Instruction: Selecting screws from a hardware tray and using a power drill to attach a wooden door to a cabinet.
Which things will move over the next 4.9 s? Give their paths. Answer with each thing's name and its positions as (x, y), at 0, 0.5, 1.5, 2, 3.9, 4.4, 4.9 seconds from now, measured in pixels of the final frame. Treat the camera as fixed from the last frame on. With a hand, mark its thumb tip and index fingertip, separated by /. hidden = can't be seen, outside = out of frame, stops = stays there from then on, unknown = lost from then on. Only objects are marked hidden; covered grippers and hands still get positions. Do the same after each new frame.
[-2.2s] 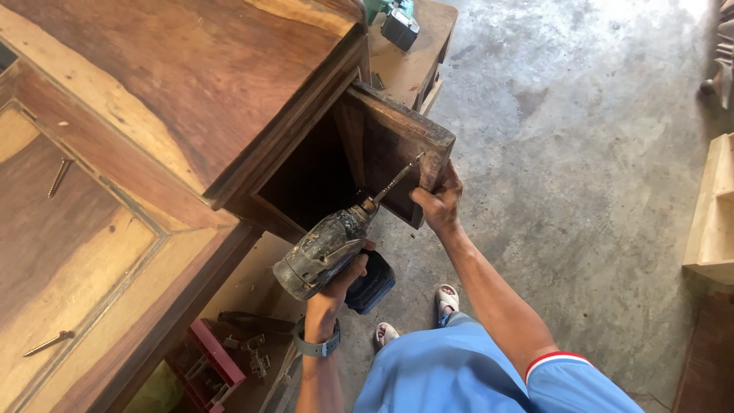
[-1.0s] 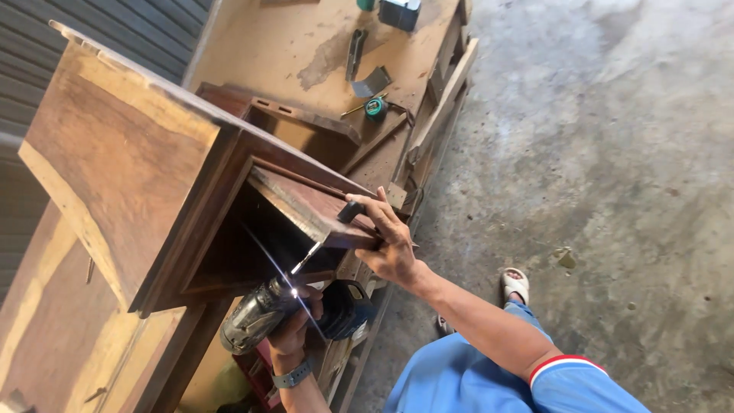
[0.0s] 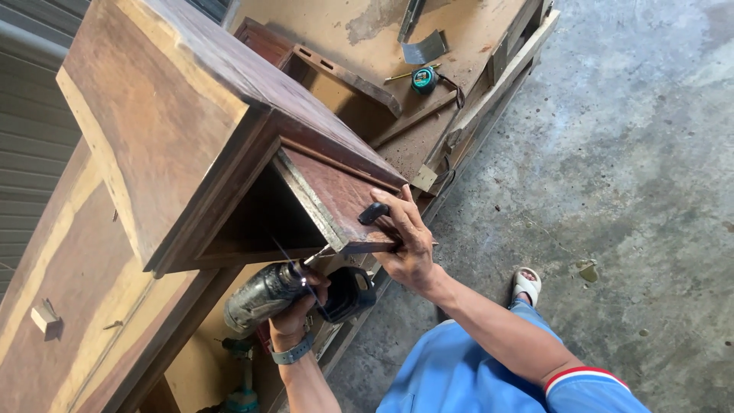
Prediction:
worn black cordless drill: (271, 294) (273, 303) (270, 300) (276, 297) hidden (311, 271) (311, 271)
left hand: (312, 297)/(316, 282) (317, 296)/(319, 279) (310, 301)/(311, 292) (319, 295)/(316, 270) (278, 279)/(278, 279) (296, 289)/(295, 291) (315, 286)/(308, 287)

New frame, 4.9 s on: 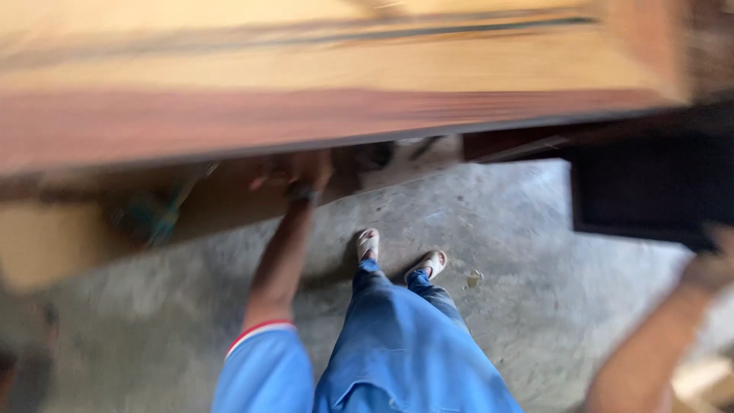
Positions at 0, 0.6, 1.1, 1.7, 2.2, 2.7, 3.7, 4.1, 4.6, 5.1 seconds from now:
wooden cabinet door: hidden outside (732, 185) (693, 159) (670, 155) (701, 162) (712, 160) (705, 162) (716, 164) (706, 158)
black door handle: hidden hidden hidden (690, 224) (708, 212) (686, 201) (704, 204) (690, 198) (717, 213) (716, 220)
left hand: (332, 157)/(325, 153) (322, 153)/(315, 157) (459, 222)/(453, 224) (635, 224)/(638, 213) (609, 209)/(604, 200) (669, 259)/(663, 248) (677, 256)/(669, 252) (680, 257)/(668, 251) (664, 253)/(658, 245) (627, 245)/(618, 239)

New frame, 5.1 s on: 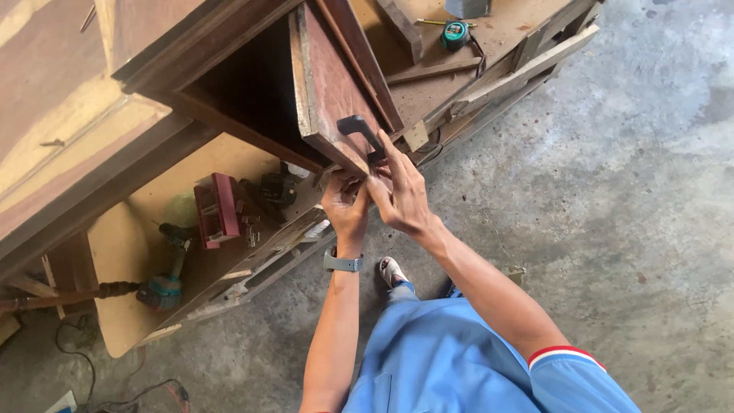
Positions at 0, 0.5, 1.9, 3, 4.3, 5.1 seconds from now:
worn black cordless drill: (279, 186) (279, 186) (283, 187) (302, 263) (338, 206) (329, 205)
wooden cabinet door: (330, 98) (367, 88) (424, 100) (415, 110) (423, 108) (421, 108)
black door handle: (365, 133) (400, 117) hidden hidden hidden hidden
left hand: (371, 178)/(361, 176) (390, 176)/(378, 169) (291, 164)/(277, 159) (298, 286)/(303, 271) (338, 220)/(336, 210) (333, 219)/(338, 217)
right hand: (368, 178)/(381, 134) (372, 166)/(397, 125) (409, 167)/(423, 156) (397, 165)/(414, 155) (405, 165)/(422, 148) (403, 165)/(423, 152)

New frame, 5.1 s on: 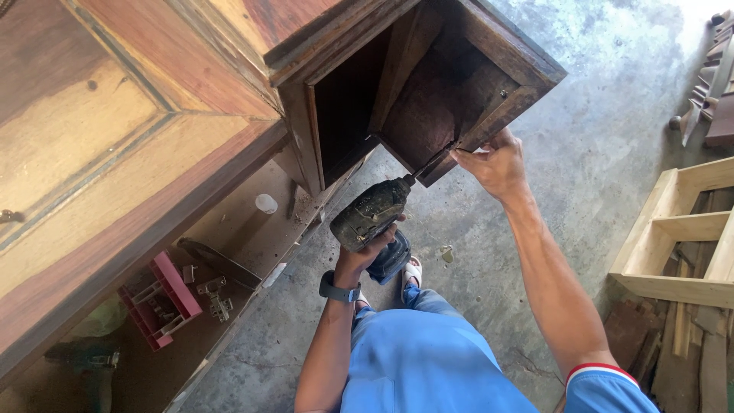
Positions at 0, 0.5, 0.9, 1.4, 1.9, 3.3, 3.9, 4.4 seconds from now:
worn black cordless drill: (370, 216) (374, 215) (375, 213) (377, 212) (376, 212) (316, 263) (371, 206) (387, 183)
wooden cabinet door: (462, 92) (464, 93) (469, 92) (469, 91) (466, 94) (438, 118) (462, 96) (465, 89)
left hand: (402, 224)/(404, 221) (404, 221)/(404, 219) (404, 224)/(406, 219) (408, 224)/(406, 224) (407, 221)/(407, 223) (365, 260)/(371, 260) (407, 223)/(395, 204) (414, 203)/(406, 182)
right hand: (450, 151)/(467, 133) (451, 153)/(468, 135) (453, 154)/(471, 138) (451, 154)/(469, 138) (449, 155)/(469, 136) (416, 157)/(473, 100) (478, 128)/(503, 109) (479, 126)/(501, 111)

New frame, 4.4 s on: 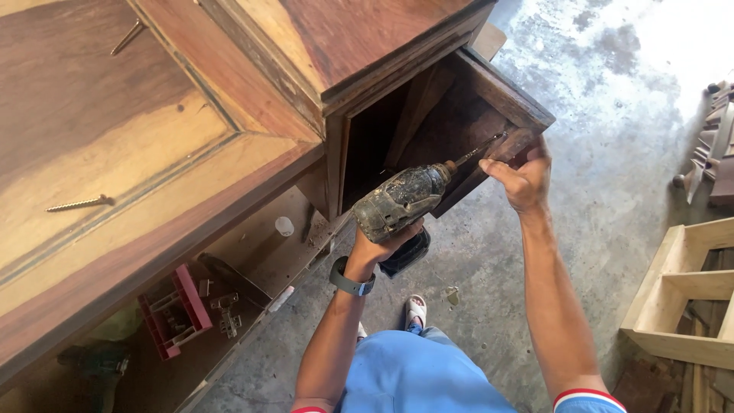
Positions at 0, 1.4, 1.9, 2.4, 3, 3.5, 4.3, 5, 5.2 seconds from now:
worn black cordless drill: (399, 203) (407, 213) (402, 209) (402, 209) (399, 204) (393, 208) (300, 368) outside outside
wooden cabinet door: (470, 128) (464, 126) (462, 124) (464, 125) (464, 127) (469, 135) (420, 129) (400, 122) (394, 124)
black door handle: hidden hidden hidden hidden hidden hidden (408, 164) (360, 146) (350, 142)
left hand: (422, 222)/(416, 203) (430, 222)/(420, 231) (429, 224)/(427, 239) (434, 224)/(433, 240) (428, 222)/(432, 227) (425, 227)/(432, 215) (327, 375)/(323, 336) outside/(382, 406) outside/(391, 407)
right hand: (482, 160)/(500, 148) (477, 159)/(499, 147) (477, 156)/(498, 146) (477, 158)/(500, 144) (477, 159)/(500, 144) (472, 164)/(495, 149) (402, 193)/(401, 174) (370, 158)/(379, 168) (359, 154)/(367, 160)

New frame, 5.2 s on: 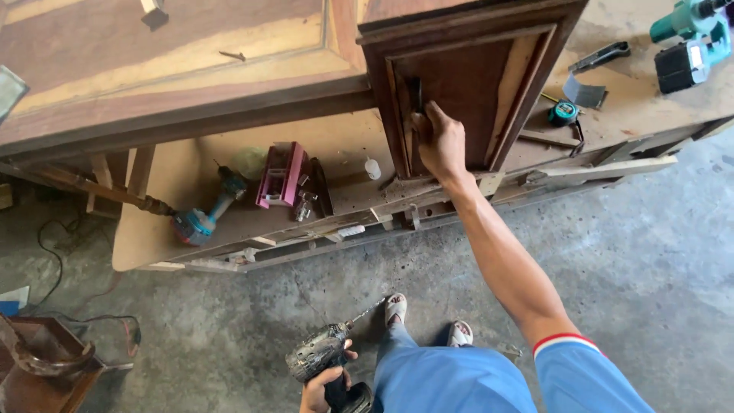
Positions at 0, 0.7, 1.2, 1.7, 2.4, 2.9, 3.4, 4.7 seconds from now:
worn black cordless drill: (321, 356) (327, 360) (348, 365) (342, 369) (320, 365) (319, 347) (302, 347) (297, 346)
wooden cabinet door: (464, 103) (504, 138) (461, 110) (468, 108) (459, 111) (479, 141) (490, 135) (433, 124)
black door handle: (415, 101) (524, 149) (429, 122) (417, 103) (419, 108) (491, 152) (510, 140) (429, 118)
left hand: (340, 367)/(348, 343) (342, 371)/(351, 346) (367, 379)/(374, 356) (360, 384)/(367, 366) (336, 385)/(346, 363) (328, 366)/(341, 353) (308, 371)/(321, 356) (304, 364)/(315, 354)
right hand: (418, 116)/(423, 124) (525, 155)/(525, 176) (430, 140)/(425, 116) (415, 117)/(418, 109) (420, 113)/(420, 108) (491, 151)/(477, 153) (517, 148)/(503, 154) (427, 121)/(423, 127)

